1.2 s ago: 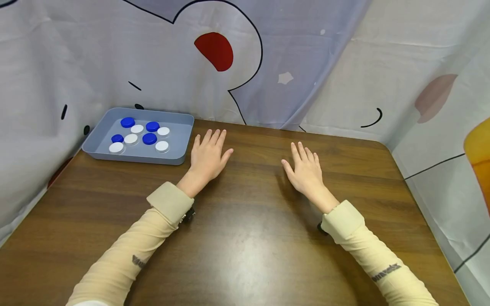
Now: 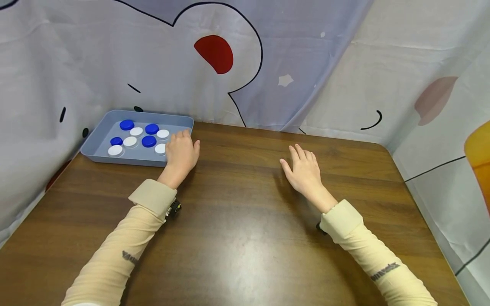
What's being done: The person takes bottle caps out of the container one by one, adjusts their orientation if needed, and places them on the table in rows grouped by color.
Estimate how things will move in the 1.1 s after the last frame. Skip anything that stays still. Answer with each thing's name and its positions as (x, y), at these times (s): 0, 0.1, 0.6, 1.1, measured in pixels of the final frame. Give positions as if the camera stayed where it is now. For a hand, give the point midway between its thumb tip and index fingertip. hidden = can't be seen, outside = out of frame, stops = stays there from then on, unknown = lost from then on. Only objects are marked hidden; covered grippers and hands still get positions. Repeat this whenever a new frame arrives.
left hand: (192, 137) (190, 139) (187, 147) (186, 149)

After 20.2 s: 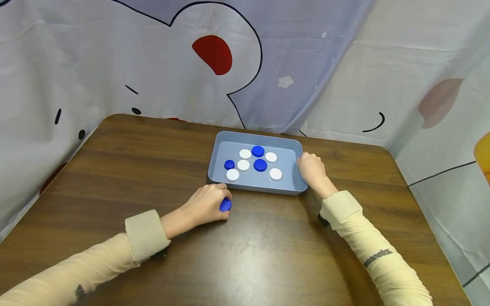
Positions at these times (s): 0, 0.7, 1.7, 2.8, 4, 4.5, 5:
left hand: (226, 204) (228, 202) (231, 194) (234, 170) (235, 175) stops

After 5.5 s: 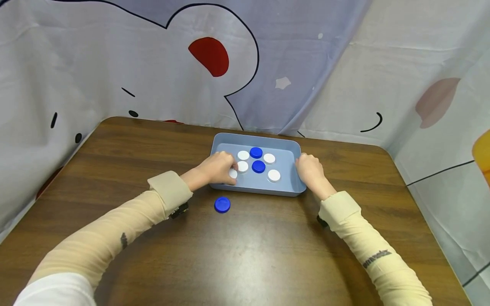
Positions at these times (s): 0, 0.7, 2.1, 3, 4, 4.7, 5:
white bottle cap: (233, 173) (230, 167) (232, 194) (222, 216) (221, 225) stops
left hand: (234, 174) (231, 168) (234, 195) (224, 216) (223, 227) stops

